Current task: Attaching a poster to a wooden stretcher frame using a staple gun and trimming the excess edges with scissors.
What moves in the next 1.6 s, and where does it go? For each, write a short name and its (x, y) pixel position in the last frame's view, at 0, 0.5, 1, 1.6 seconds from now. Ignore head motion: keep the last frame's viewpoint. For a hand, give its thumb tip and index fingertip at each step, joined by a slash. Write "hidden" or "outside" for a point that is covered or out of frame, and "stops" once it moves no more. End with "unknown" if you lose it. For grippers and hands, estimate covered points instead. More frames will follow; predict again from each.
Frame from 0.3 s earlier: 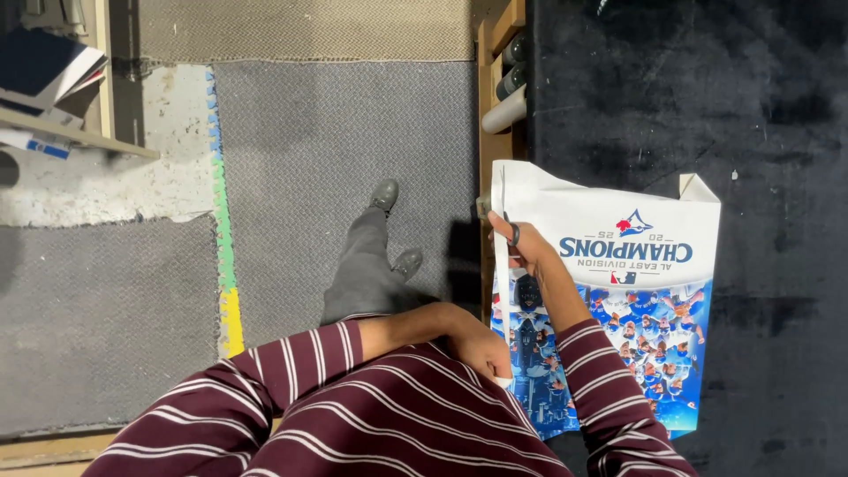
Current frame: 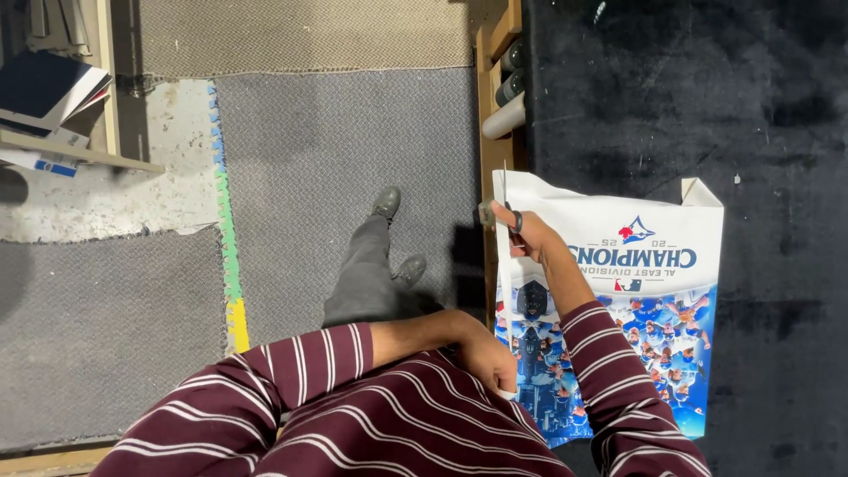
black-handled scissors: (510, 212) (510, 207) (516, 176) (586, 176)
white strip of poster edge: (505, 302) (504, 291) (509, 284) (501, 323)
left hand: (500, 408)/(479, 400) (497, 399)/(477, 388) (500, 399)/(482, 396) (497, 334)/(479, 328)
right hand: (489, 202)/(497, 227) (492, 192)/(491, 222) (497, 163)/(498, 196) (557, 189)/(565, 209)

